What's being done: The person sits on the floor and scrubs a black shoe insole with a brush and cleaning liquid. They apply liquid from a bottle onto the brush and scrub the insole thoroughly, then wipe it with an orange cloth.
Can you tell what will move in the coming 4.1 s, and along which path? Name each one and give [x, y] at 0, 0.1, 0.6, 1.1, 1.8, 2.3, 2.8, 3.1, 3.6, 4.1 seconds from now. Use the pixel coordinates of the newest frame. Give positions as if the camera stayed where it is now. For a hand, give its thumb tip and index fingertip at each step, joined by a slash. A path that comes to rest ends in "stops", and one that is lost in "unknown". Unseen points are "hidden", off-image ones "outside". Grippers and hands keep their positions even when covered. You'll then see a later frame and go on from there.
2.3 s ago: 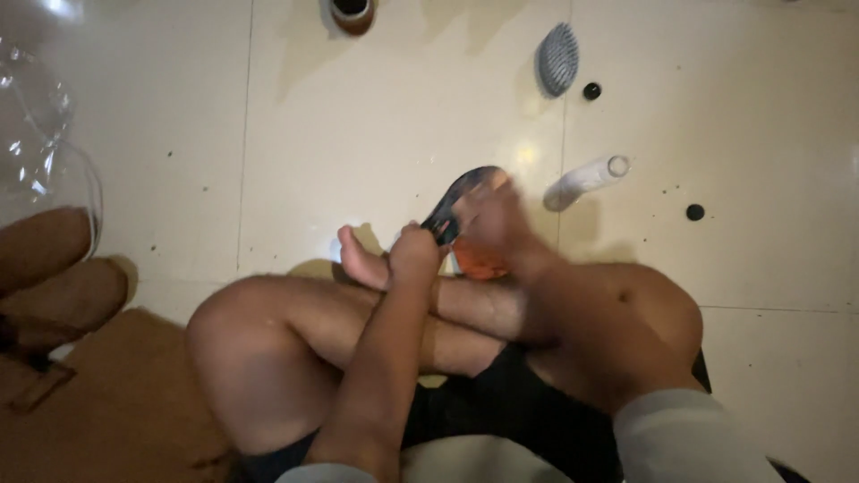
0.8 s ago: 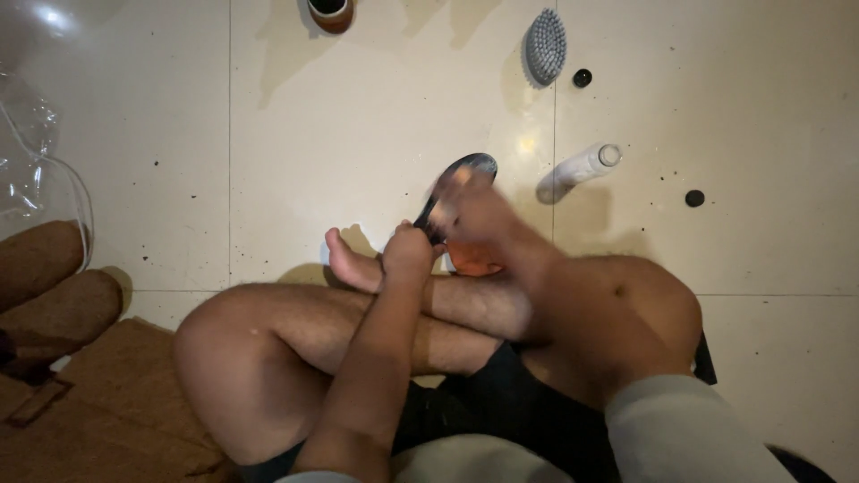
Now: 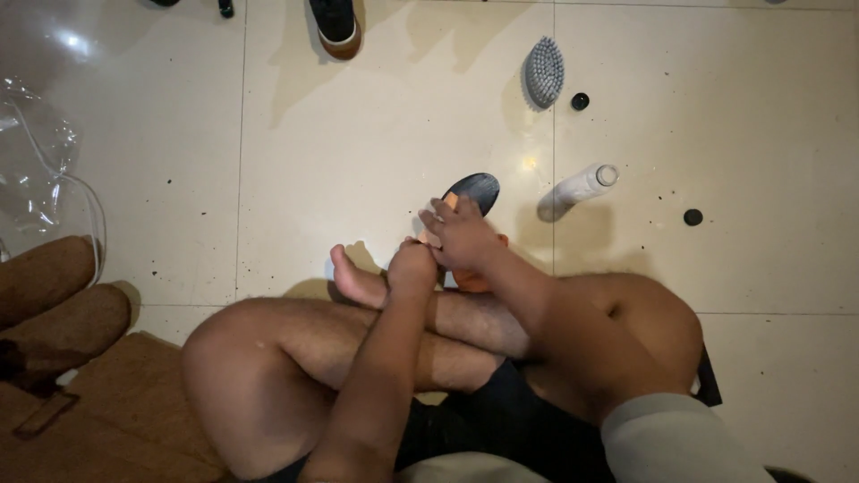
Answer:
black shoe insole: [468, 195] [438, 234] [451, 218] [454, 216] [475, 192] [479, 191] [450, 219] [473, 187] [477, 183] [481, 178]
small wooden brush: [442, 215] [462, 187] [487, 168] [489, 169] [437, 206] [445, 200] [486, 165] [437, 206] [438, 201] [451, 190]
left hand: [436, 259]/[419, 252] [449, 265]/[411, 249] [447, 265]/[410, 245] [448, 264]/[410, 241] [434, 262]/[407, 236] [448, 264]/[410, 240] [446, 259]/[406, 235] [438, 251]/[405, 232] stops
right hand: [427, 248]/[423, 214] [452, 227]/[456, 203] [462, 188]/[467, 163] [471, 192]/[478, 158] [429, 242]/[417, 211] [438, 235]/[429, 208] [462, 196]/[460, 167] [430, 242]/[419, 212] [431, 237]/[415, 208] [442, 227]/[435, 190]

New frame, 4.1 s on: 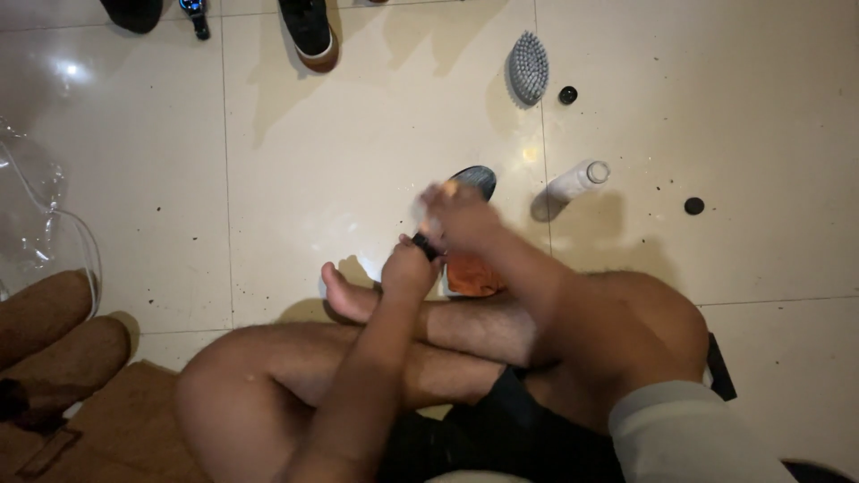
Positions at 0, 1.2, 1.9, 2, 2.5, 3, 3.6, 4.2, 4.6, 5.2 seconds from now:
black shoe insole: [471, 184] [464, 171] [435, 195] [474, 171] [465, 174] [447, 180] [444, 187] [446, 179] [439, 189] [460, 169]
small wooden brush: [440, 199] [426, 189] [477, 155] [443, 177] [437, 187] [446, 194] [500, 157] [451, 193] [481, 175] [430, 190]
left hand: [440, 259]/[401, 238] [420, 234]/[400, 222] [426, 233]/[399, 223] [422, 233]/[401, 222] [414, 230]/[399, 223] [418, 230]/[400, 222] [425, 232]/[399, 224] [418, 236]/[400, 224] [427, 228]/[402, 224] [409, 229]/[396, 226]
right hand: [434, 237]/[424, 200] [411, 224]/[409, 188] [449, 182]/[448, 153] [415, 207]/[411, 185] [418, 222]/[407, 197] [426, 221]/[418, 200] [471, 183]/[474, 158] [434, 218]/[431, 208] [456, 197]/[454, 177] [414, 221]/[404, 199]

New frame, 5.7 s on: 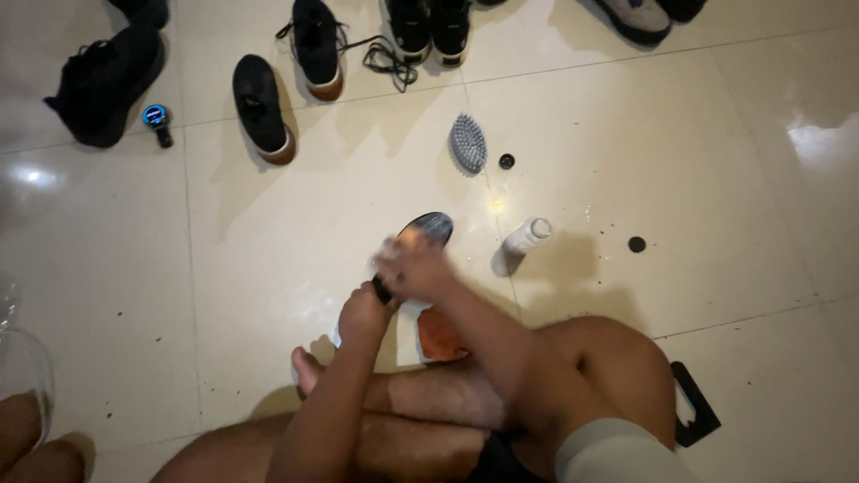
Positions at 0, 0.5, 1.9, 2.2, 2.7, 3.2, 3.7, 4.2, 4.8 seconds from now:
black shoe insole: [429, 229] [393, 274] [402, 264] [429, 234] [434, 234] [398, 273] [410, 262] [415, 258] [406, 264]
small wooden brush: [401, 244] [419, 231] [435, 216] [388, 252] [395, 244] [415, 223] [428, 223] [443, 213] [411, 234]
right hand: [387, 278]/[378, 257] [400, 260]/[393, 239] [413, 243]/[410, 223] [384, 289]/[366, 269] [388, 282]/[372, 261] [399, 257]/[392, 239] [416, 237]/[423, 212] [442, 224]/[446, 201] [408, 257]/[405, 239]

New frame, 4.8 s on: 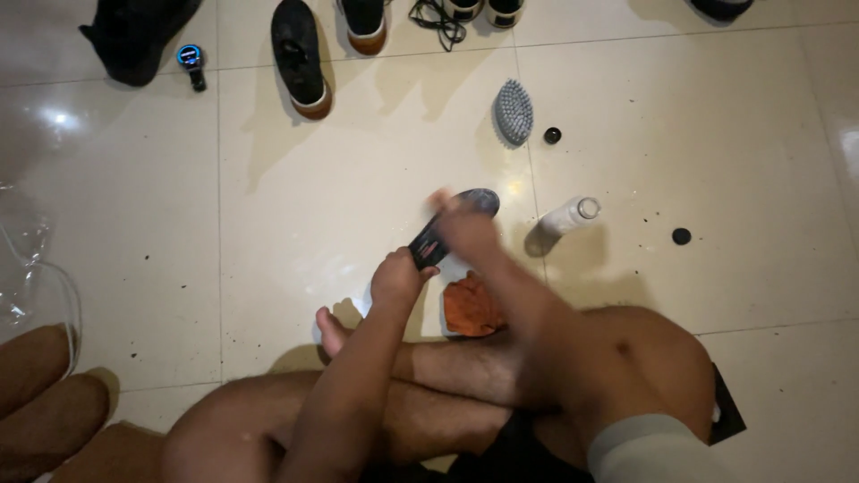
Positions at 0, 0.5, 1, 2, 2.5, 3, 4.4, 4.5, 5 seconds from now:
black shoe insole: [435, 233] [456, 218] [453, 217] [436, 222] [433, 221] [436, 218] [442, 219] [435, 229] [452, 205]
small wooden brush: [443, 203] [420, 227] [416, 239] [460, 213] [459, 203] [459, 186] [468, 172] [447, 197] [428, 211]
left hand: [434, 271]/[407, 264] [417, 270]/[403, 267] [417, 266]/[407, 266] [429, 260]/[403, 263] [430, 261]/[403, 262] stops
right hand: [438, 226]/[436, 208] [444, 235]/[450, 211] [419, 260]/[411, 237] [479, 232]/[468, 200] [468, 233]/[452, 209] [475, 203]/[471, 192] [474, 197]/[474, 171] [453, 216]/[453, 203] [447, 236]/[439, 226]

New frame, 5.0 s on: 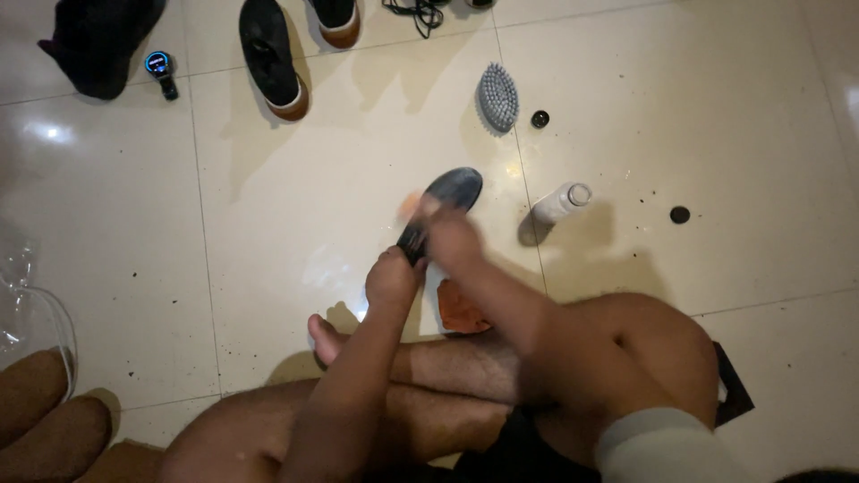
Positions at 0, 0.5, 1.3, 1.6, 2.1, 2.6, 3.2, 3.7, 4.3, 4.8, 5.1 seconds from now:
black shoe insole: [442, 199] [443, 199] [438, 216] [430, 220] [439, 215] [440, 215] [438, 215] [439, 216] [450, 203] [445, 207] [440, 213]
small wooden brush: [417, 207] [412, 214] [467, 169] [434, 192] [473, 169] [481, 164] [472, 171] [476, 173] [433, 212] [436, 229] [482, 189]
right hand: [438, 230]/[430, 220] [430, 238]/[431, 233] [471, 199]/[474, 170] [447, 214]/[446, 203] [473, 194]/[470, 163] [480, 186]/[477, 159] [468, 196]/[468, 168] [471, 199]/[474, 172] [439, 240]/[435, 229] [437, 257]/[450, 256] [487, 216]/[485, 185]

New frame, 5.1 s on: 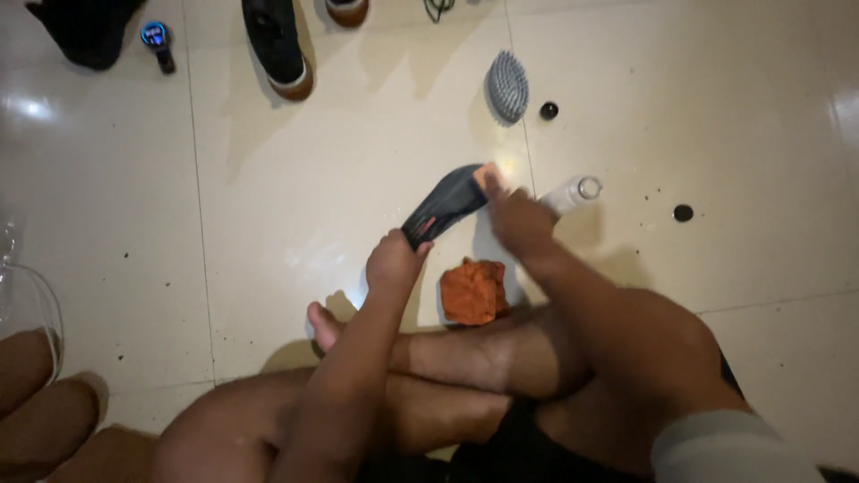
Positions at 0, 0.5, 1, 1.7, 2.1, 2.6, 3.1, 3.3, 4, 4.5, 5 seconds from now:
small wooden brush: [489, 180] [481, 185] [453, 207] [480, 177] [454, 198] [477, 178] [490, 168] [441, 209] [465, 167] [472, 160] [475, 154]
right hand: [492, 208]/[491, 176] [481, 212]/[478, 186] [463, 225]/[462, 203] [478, 200]/[480, 169] [460, 230]/[474, 215] [465, 208]/[479, 198] [486, 195]/[496, 163] [445, 239]/[455, 230] [465, 194]/[474, 172] [470, 181]/[471, 153] [469, 175]/[469, 148]

